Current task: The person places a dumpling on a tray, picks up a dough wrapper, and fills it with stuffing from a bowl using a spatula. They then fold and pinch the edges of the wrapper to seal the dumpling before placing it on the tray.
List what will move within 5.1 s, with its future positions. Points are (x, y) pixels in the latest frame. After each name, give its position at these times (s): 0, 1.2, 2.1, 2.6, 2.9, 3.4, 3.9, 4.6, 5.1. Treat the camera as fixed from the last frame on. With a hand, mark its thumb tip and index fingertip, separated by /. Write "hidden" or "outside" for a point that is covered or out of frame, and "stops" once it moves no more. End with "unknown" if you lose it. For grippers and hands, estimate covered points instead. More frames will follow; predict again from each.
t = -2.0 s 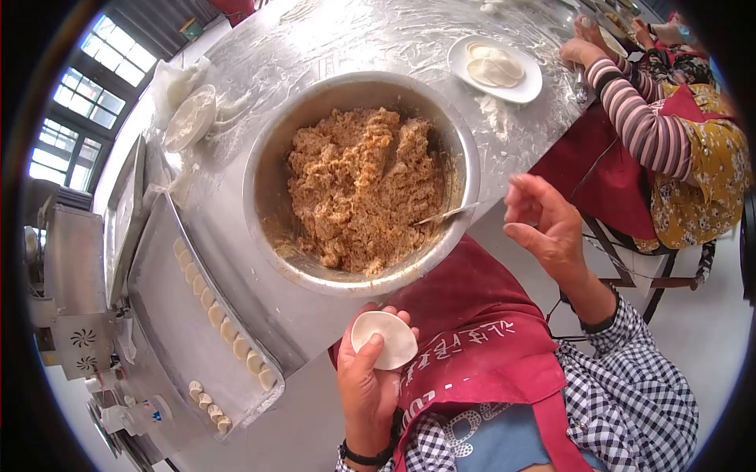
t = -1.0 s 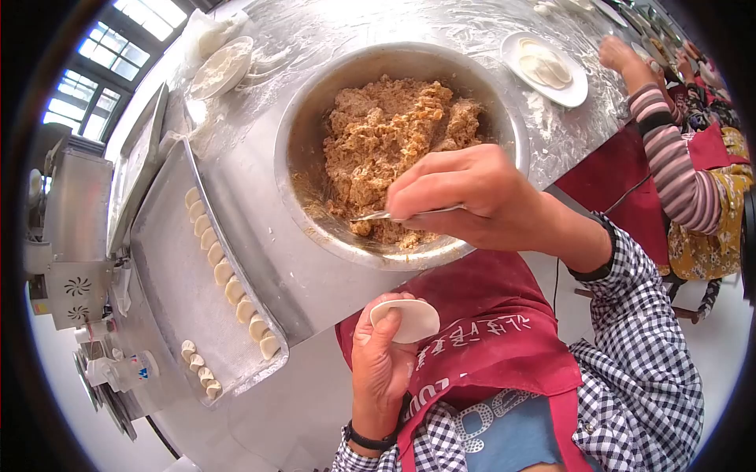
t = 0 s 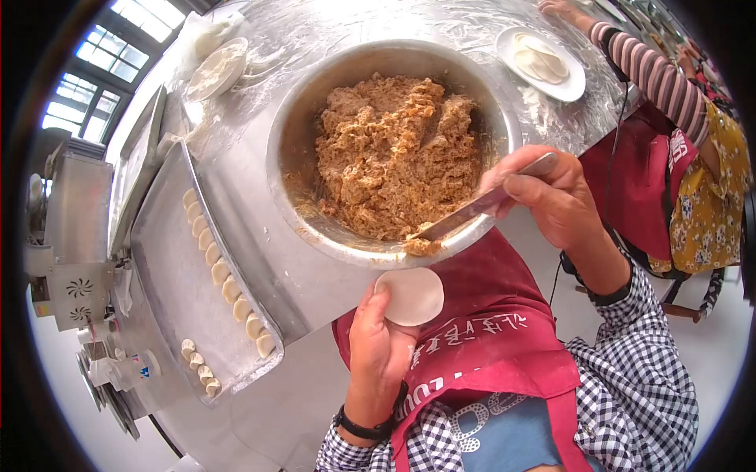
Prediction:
round white dumpling wrapper: (409, 296) (405, 288) (400, 290) (415, 289) (414, 292) (395, 290) (389, 296) (393, 298) (398, 308)
flat metal spatula: (482, 203) (480, 227) (472, 292) (502, 235) (480, 268) (460, 312) (452, 314) (455, 315) (486, 207)
left hand: (382, 286)/(395, 267) (366, 279)/(386, 255) (366, 281)/(390, 258) (378, 275)/(397, 252) (378, 279)/(398, 255) (362, 283)/(386, 261) (355, 292)/(380, 268) (356, 291)/(380, 268) (370, 300)/(386, 273)
right hand: (510, 179)/(498, 178) (498, 230)/(489, 221) (516, 307)/(514, 299) (542, 236)/(534, 222) (530, 272)/(525, 261) (497, 337)/(494, 335) (484, 335)/(481, 329) (487, 334)/(486, 330) (501, 237)/(500, 216)

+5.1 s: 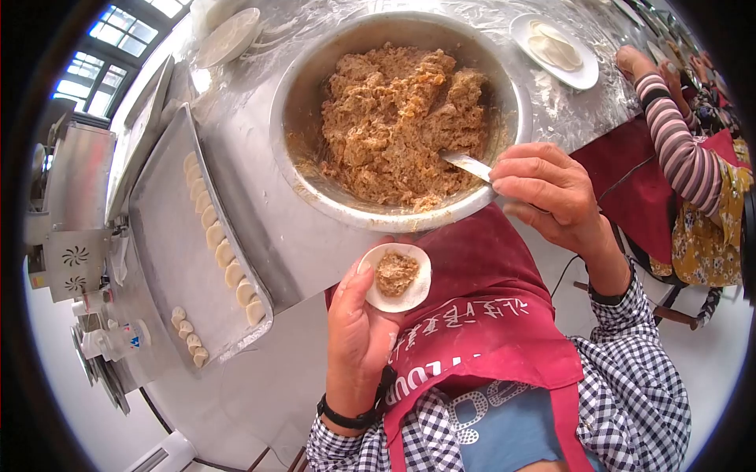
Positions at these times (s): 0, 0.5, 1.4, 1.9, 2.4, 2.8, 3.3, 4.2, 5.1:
round white dumpling wrapper: (395, 277) (400, 289) (404, 305) (409, 302) (387, 297) (399, 292) (394, 292) (402, 294) (403, 290)
left hand: (365, 265)/(384, 240) (369, 275)/(397, 247) (429, 315)/(421, 266) (432, 309)/(415, 254) (413, 303)/(395, 267) (425, 294)/(400, 257) (410, 293)/(390, 253) (419, 292)/(401, 254) (428, 290)/(403, 247)
right hand: (507, 208)/(507, 185) (439, 287)/(434, 276) (414, 299)/(422, 284) (431, 301)/(434, 287) (426, 287)/(433, 266) (418, 292)/(429, 268) (417, 284)/(424, 258) (418, 287)/(428, 269) (420, 284)/(430, 270)

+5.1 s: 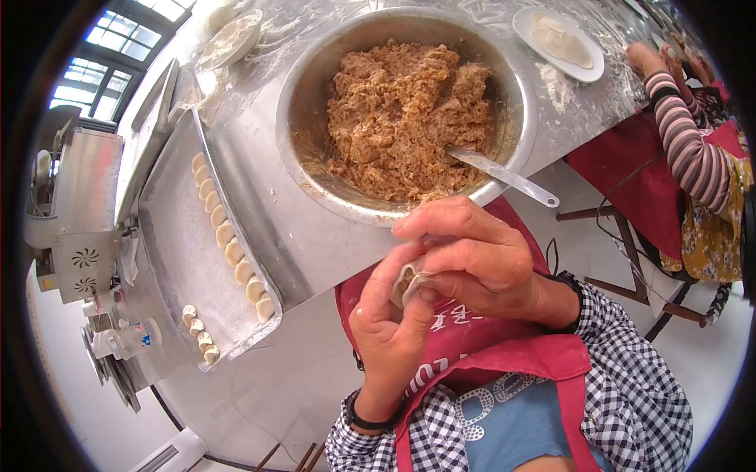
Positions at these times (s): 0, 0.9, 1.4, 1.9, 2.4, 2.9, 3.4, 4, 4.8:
round white dumpling wrapper: (409, 286) (410, 283) (422, 280) (414, 271) (419, 284) (415, 268) (421, 278) (422, 270) (425, 275)

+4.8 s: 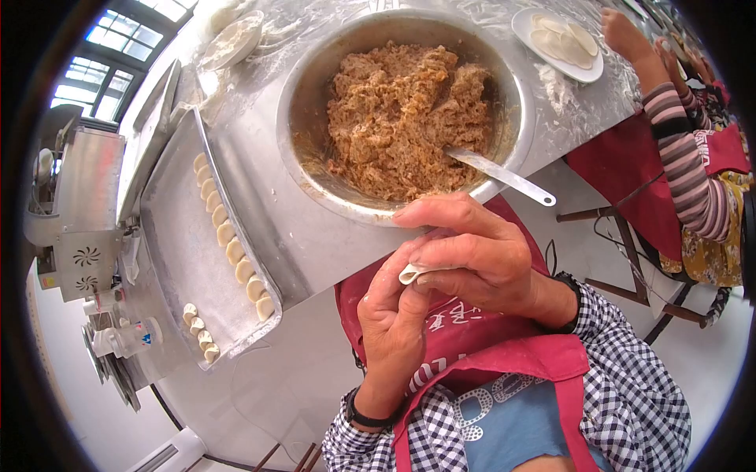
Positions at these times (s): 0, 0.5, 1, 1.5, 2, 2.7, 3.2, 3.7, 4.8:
round white dumpling wrapper: (422, 274) (422, 279) (429, 287) (432, 281) (437, 291) (438, 290) (435, 290) (427, 289) (427, 287)
left hand: (421, 279)/(411, 238) (420, 279)/(397, 226) (417, 281)/(397, 233) (404, 278)/(424, 240) (384, 269)/(431, 248) (383, 273)/(432, 248) (382, 272)/(431, 245) (396, 274)/(420, 253) (392, 269)/(416, 237)
right hand: (424, 273)/(431, 261) (420, 274)/(416, 265) (424, 285)/(417, 269) (426, 272)/(430, 263) (425, 294)/(421, 272) (428, 306)/(428, 284) (428, 291)/(425, 282) (426, 298)/(422, 282) (420, 290)/(427, 282)

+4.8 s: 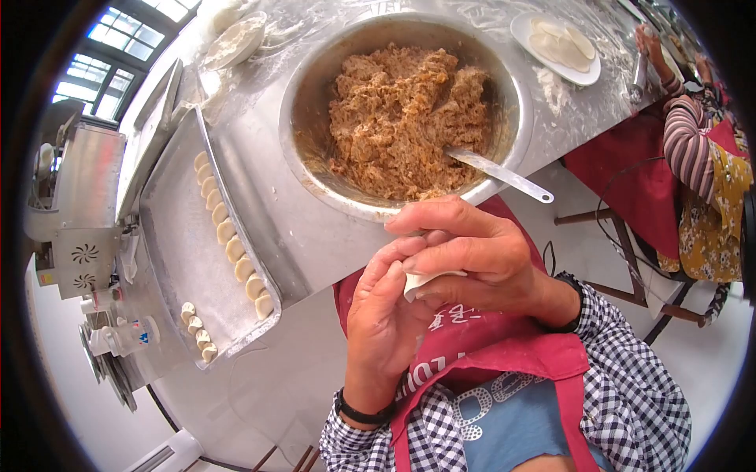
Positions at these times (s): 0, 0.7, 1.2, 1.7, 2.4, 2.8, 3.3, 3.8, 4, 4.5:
round white dumpling wrapper: (428, 281) (400, 270) (393, 272) (396, 275) (394, 276) (397, 276) (407, 267) (423, 266) (428, 263) (427, 270)
left hand: (393, 264)/(417, 233) (367, 248)/(395, 219) (362, 253)/(388, 223) (363, 252)/(388, 223) (362, 249)/(387, 224) (366, 257)/(399, 229) (357, 255)/(403, 228) (374, 249)/(431, 232) (377, 244)/(438, 229) (385, 245)/(439, 227)
right hand: (421, 284)/(428, 275) (386, 282)/(380, 251) (378, 273)/(374, 248) (389, 280)/(381, 251) (393, 287)/(384, 252) (388, 290)/(382, 259) (405, 287)/(403, 272) (424, 290)/(427, 273) (423, 288)/(428, 272) (429, 286)/(433, 272)

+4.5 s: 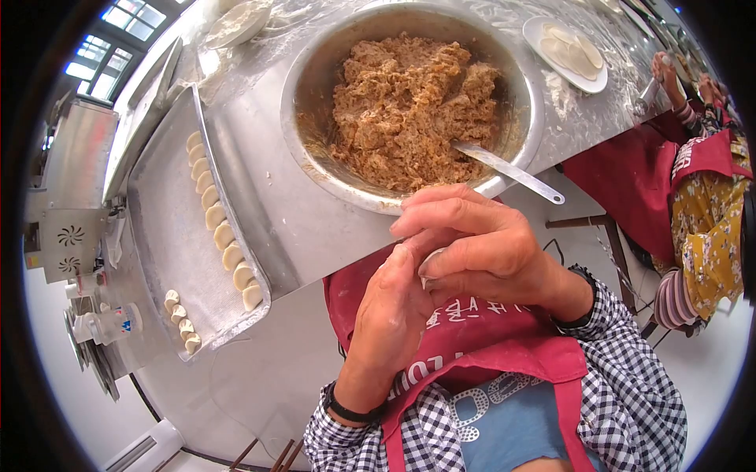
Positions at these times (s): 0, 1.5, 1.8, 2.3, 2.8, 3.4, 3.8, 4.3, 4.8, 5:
left hand: (394, 239)/(447, 222) (389, 250)/(455, 235) (378, 244)/(447, 228) (375, 241)/(443, 220) (366, 240)/(433, 217) (366, 242)/(432, 223) (373, 241)/(433, 218) (388, 237)/(452, 225) (401, 240)/(460, 230) (399, 238)/(460, 230)
right hand: (436, 284)/(442, 269) (441, 300)/(439, 274) (433, 279)/(435, 263) (432, 281)/(429, 247) (425, 278)/(425, 237) (430, 293)/(428, 249) (436, 282)/(444, 265) (433, 278)/(438, 267) (443, 288)/(449, 274) (437, 288)/(451, 278)

